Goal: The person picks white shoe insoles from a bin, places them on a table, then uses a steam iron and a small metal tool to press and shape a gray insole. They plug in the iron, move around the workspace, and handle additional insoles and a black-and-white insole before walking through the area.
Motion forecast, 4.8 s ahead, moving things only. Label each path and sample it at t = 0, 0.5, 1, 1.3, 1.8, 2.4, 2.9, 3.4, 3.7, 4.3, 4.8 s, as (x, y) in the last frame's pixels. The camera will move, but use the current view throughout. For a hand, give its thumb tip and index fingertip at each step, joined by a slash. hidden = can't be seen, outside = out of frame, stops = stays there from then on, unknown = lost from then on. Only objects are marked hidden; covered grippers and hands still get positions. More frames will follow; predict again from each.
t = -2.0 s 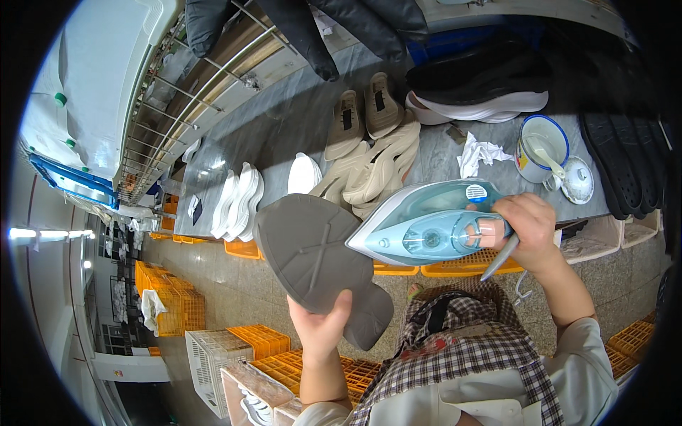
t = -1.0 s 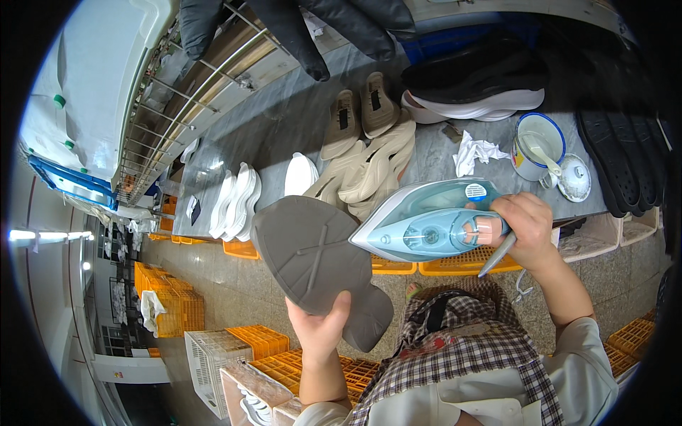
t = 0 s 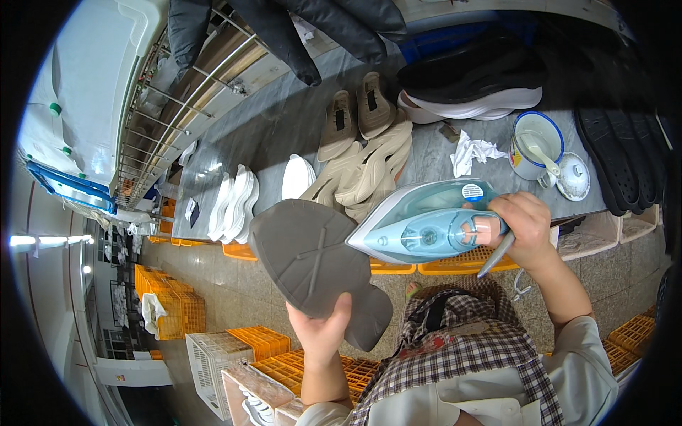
gray shoe sole: (321, 271) (332, 283) (349, 284) (361, 291) (356, 307) (355, 307) (356, 305) (343, 298) (339, 295) (339, 298) (287, 326)
teal and white steam iron: (428, 223) (457, 175) (468, 172) stops
small pointed metal tool: (497, 255) (507, 222) (514, 199) (451, 284) (373, 301) (372, 289) (380, 282) (464, 284) (439, 279) (377, 295) (304, 319)
left hand: (350, 298)/(306, 266) (322, 307)/(300, 267) (328, 307)/(316, 263) (342, 319)/(326, 272) (356, 336)/(328, 292) (356, 339)/(330, 295) (356, 338)/(327, 294) (315, 324)/(303, 282) (310, 319)/(302, 274) (317, 319)/(309, 273) (272, 346)/(270, 306)
right hand: (474, 231)/(497, 207) (487, 188)/(495, 171) (508, 204)/(520, 191) (445, 296)/(467, 272) (390, 322)/(399, 300) (395, 304)/(410, 292) (408, 281)/(409, 273) (469, 261)/(452, 267) (445, 294)/(449, 280) (395, 310)/(402, 289) (326, 330)/(331, 316)

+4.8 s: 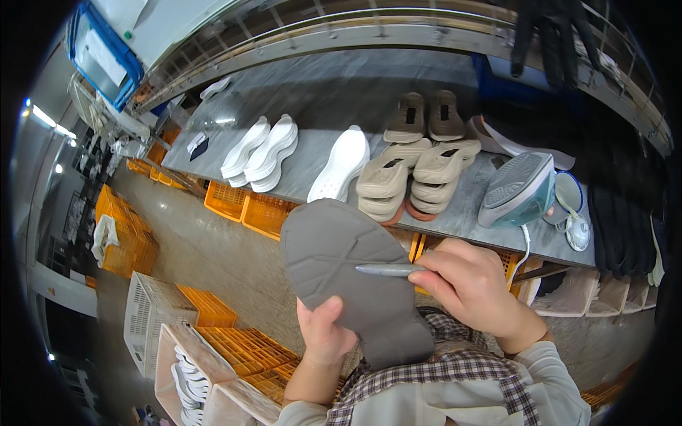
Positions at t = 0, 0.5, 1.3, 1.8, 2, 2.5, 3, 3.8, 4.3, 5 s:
gray shoe sole: (354, 279) (291, 289) (365, 263) (502, 157) (513, 149) (525, 145) (531, 147) (500, 169) (398, 256) (320, 291)
small pointed metal tool: (391, 271) (418, 270) (548, 279) (547, 249) (536, 255) (533, 261) (535, 260) (534, 247) (452, 256) (356, 277)
left hand: (334, 300)/(329, 254) (264, 301)/(272, 262) (343, 269)/(338, 224) (498, 181)/(493, 136) (510, 173)/(507, 130) (521, 173)/(524, 133) (528, 175)/(531, 138) (505, 190)/(478, 121) (386, 297)/(349, 230) (294, 328)/(276, 265)
right hand: (418, 285)/(428, 270) (429, 271)/(408, 276) (526, 277)/(518, 269) (538, 241)/(542, 232) (529, 248)/(533, 241) (528, 254)/(529, 250) (530, 254)/(531, 250) (531, 256)/(539, 250) (460, 276)/(479, 254) (386, 290)/(405, 280)

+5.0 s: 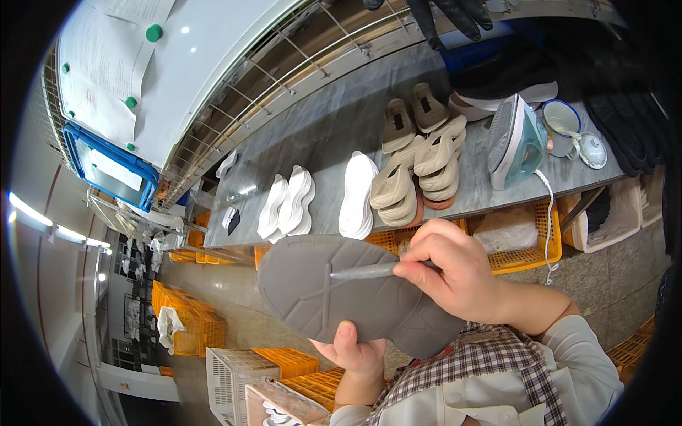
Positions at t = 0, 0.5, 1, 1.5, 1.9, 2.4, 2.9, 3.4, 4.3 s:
gray shoe sole: (352, 294) (341, 300) (344, 296) (373, 278) (397, 270) (417, 146) (459, 91) (470, 88) (477, 87)
small pointed metal tool: (371, 272) (374, 261) (398, 236) (428, 247) (459, 240) (555, 211) (557, 219) (559, 217) (562, 216)
left hand: (338, 329)/(312, 285) (321, 324)/(304, 280) (319, 317)/(315, 279) (345, 283)/(358, 248) (377, 290)/(390, 242) (432, 188)/(418, 149) (463, 117)/(454, 92) (474, 115)/(466, 89) (484, 116)/(472, 87)
right hand: (400, 274)/(412, 261) (394, 238)/(395, 238) (392, 260)/(383, 258) (412, 274)/(400, 265) (440, 261)/(429, 256) (544, 225)/(535, 227) (551, 227)/(544, 231) (553, 224)/(548, 229) (558, 223)/(553, 230)

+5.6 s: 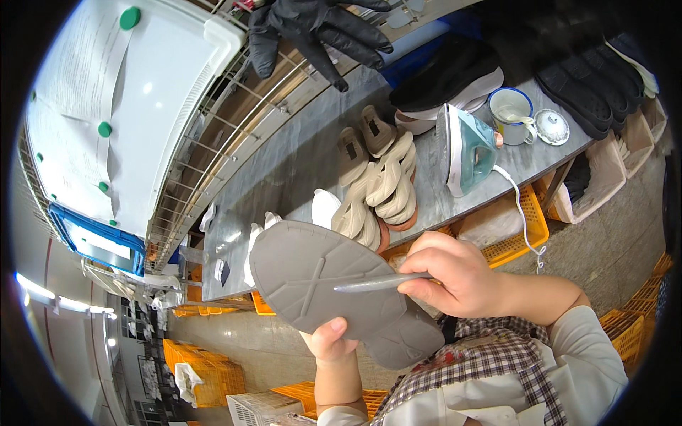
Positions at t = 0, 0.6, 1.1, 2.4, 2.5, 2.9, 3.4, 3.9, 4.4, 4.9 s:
gray shoe sole: (339, 292) (329, 313) (333, 319) (319, 323) (318, 323) (326, 313) (357, 289) (376, 282) (375, 289) (368, 292)
small pointed metal tool: (379, 283) (353, 302) (376, 277) (385, 277) (385, 277) (396, 269) (430, 258) (418, 275) (423, 286) (427, 297)
left hand: (332, 320)/(319, 273) (325, 341)/(312, 295) (323, 346)/(311, 298) (317, 341)/(309, 305) (317, 341)/(308, 304) (323, 333)/(314, 296) (350, 313)/(339, 272) (378, 311)/(359, 267) (379, 317)/(360, 271) (361, 319)/(347, 276)
right hand: (401, 292)/(407, 271) (379, 307)/(393, 294) (391, 265)/(383, 282) (396, 289)/(391, 297) (396, 289)/(391, 296) (408, 283)/(402, 290) (443, 266)/(439, 264) (437, 285)/(444, 265) unknown

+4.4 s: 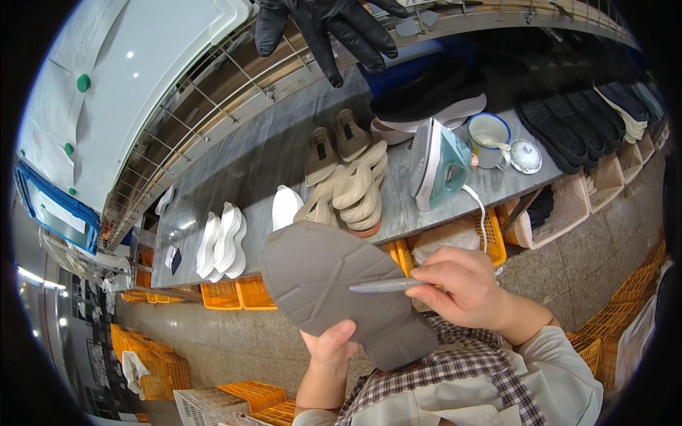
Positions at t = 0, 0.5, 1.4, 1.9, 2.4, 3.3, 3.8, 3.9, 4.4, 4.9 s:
gray shoe sole: (341, 293) (333, 295) (331, 296) (322, 190) (391, 128) (399, 120) (404, 118) (403, 117) (353, 181) (312, 280)
small pointed metal tool: (393, 293) (398, 305) (374, 275) (481, 233) (500, 229) (499, 221) (498, 222) (499, 222) (484, 220) (342, 276)
left hand: (344, 323)/(325, 273) (325, 323)/(311, 278) (330, 323)/(313, 277) (342, 227)/(327, 196) (397, 149)/(390, 132) (405, 147)/(397, 129) (409, 147)/(404, 131) (408, 146)/(403, 130) (360, 205)/(327, 161) (317, 310)/(292, 263)

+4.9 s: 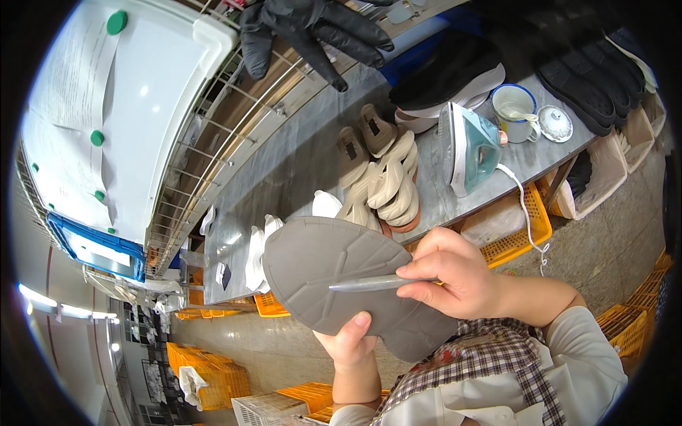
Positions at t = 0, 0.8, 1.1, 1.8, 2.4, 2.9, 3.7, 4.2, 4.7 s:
gray shoe sole: (350, 288) (337, 306) (344, 311) (330, 307) (335, 306) (341, 302) (349, 296) (353, 285) (353, 275)
small pointed metal tool: (375, 283) (352, 291) (391, 246) (353, 274) (334, 291) (349, 301) (412, 315) (487, 259) (490, 240)
left hand: (356, 316)/(329, 272) (347, 334)/(319, 291) (341, 339)/(322, 294) (323, 331)/(317, 286) (323, 331)/(325, 278) unknown
right hand: (401, 295)/(402, 273) (378, 286)/(387, 278) (409, 229)/(407, 246) (375, 272)/(371, 261) (361, 287)/(349, 270) (388, 292)/(366, 286) (442, 308)/(430, 299) (496, 266)/(497, 247) (498, 245)/(493, 225)

